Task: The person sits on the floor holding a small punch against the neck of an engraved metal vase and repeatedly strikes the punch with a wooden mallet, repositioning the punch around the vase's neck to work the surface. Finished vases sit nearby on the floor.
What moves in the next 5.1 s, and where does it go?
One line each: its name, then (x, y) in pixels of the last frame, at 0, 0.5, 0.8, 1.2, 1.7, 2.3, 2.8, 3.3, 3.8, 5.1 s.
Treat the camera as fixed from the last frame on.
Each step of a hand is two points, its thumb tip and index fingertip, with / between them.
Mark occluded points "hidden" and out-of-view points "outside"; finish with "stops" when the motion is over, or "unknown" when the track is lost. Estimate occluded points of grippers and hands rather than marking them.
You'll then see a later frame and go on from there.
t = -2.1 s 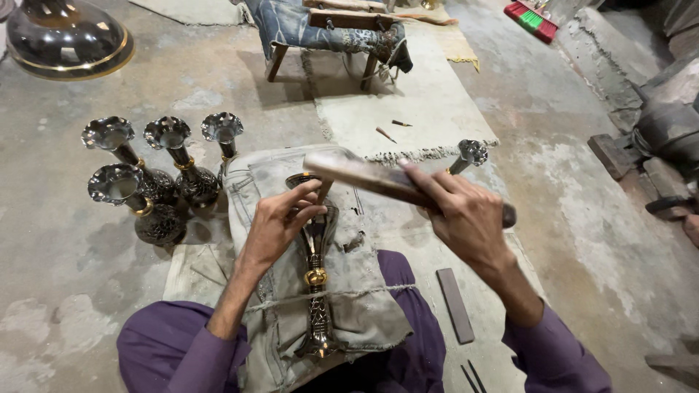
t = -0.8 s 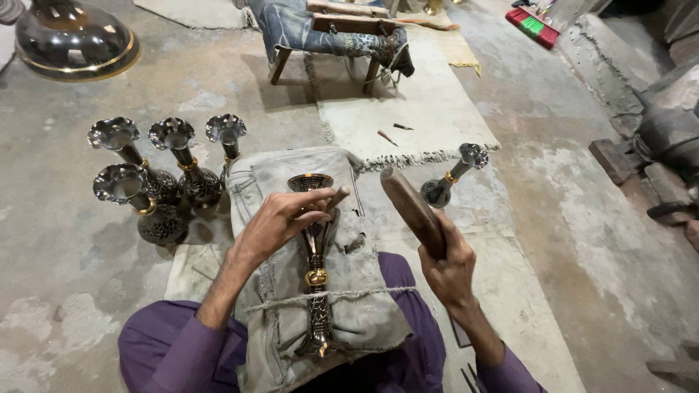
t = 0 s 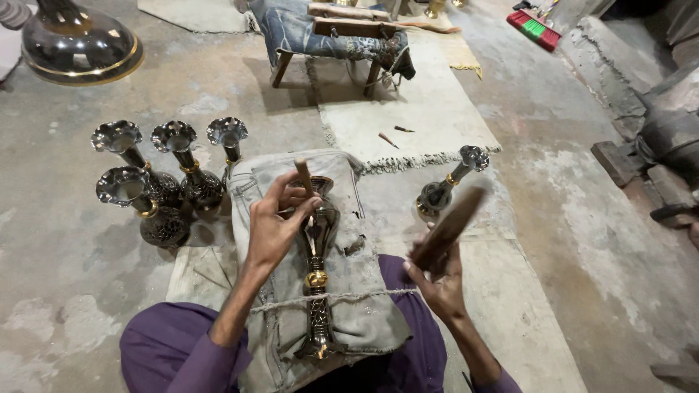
long wooden mallet stick: (446, 233) (394, 189) (387, 177) (387, 158) (404, 178) (418, 178) (412, 202) (411, 202) (402, 171) (386, 159)
small metal punch: (307, 183) (313, 187) (313, 189) (315, 187) (332, 185) (345, 192) (347, 191) (316, 187) (307, 189) (317, 198)
left hand: (316, 201)/(307, 173) (320, 201)/(310, 175) (320, 203)/(310, 177) (321, 201)/(313, 176) (329, 202)/(331, 174) (336, 210)/(346, 179) (333, 210)/(345, 180) (321, 203)/(313, 175) (317, 205)/(304, 182) (321, 209)/(315, 183)
right hand: (407, 265)/(424, 235) (401, 233)/(412, 200) (420, 199)/(409, 163) (426, 186)/(397, 142) (424, 202)/(413, 163) (426, 224)/(429, 176) (429, 235)/(430, 184) (423, 219)/(406, 187) (415, 170)/(381, 145) (428, 190)/(406, 140)

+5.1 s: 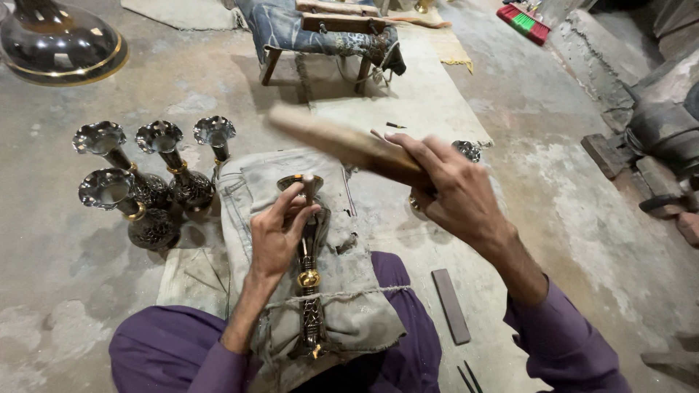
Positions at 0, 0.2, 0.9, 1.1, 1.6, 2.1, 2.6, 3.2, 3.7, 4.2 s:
long wooden mallet stick: (377, 156) (388, 171) (402, 162) (394, 188) (394, 192) (407, 194) (396, 203) (404, 183) (387, 171) (380, 175)
small metal punch: (309, 196) (315, 191) (329, 194) (331, 194) (339, 197) (344, 201) (311, 194) (313, 196) (304, 195) (299, 199)
left hand: (313, 207)/(306, 182) (316, 206)/(314, 182) (322, 211)/(329, 181) (322, 211)/(328, 184) (331, 215)/(341, 184) (330, 217)/(345, 190) (315, 209)/(318, 179) (311, 210)/(310, 182) (310, 209)/(302, 184) (307, 213)/(293, 187)
right hand: (419, 186)/(396, 136) (412, 195)/(399, 159) (407, 210)/(412, 165) (418, 221)/(416, 181) (419, 227)/(416, 200) (413, 234)/(415, 209) (424, 236)/(420, 203) (417, 197)/(408, 160) (412, 178)/(375, 147) (410, 181)/(376, 151)

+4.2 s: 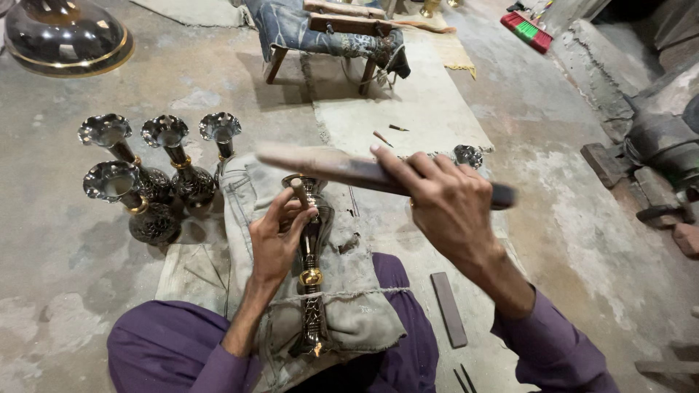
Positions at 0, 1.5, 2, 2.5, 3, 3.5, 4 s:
long wooden mallet stick: (384, 176) (401, 189) (378, 186) (382, 182) (372, 180) (395, 216) (396, 184)
small metal punch: (301, 198) (306, 204) (288, 212) (305, 207) (308, 207) (315, 195) (320, 199)
left hand: (309, 212)/(296, 185) (309, 215)/(305, 189) (302, 221)/(286, 201) (306, 220)/(300, 195) (307, 222)/(303, 197) (314, 213)/(313, 184) (313, 214)/(316, 187)
right hand: (413, 183)/(382, 152) (417, 191)/(389, 162) (399, 181)/(357, 161) (407, 185)/(380, 160) (404, 197)/(386, 169) (411, 226)/(388, 197) (418, 207)/(411, 175)

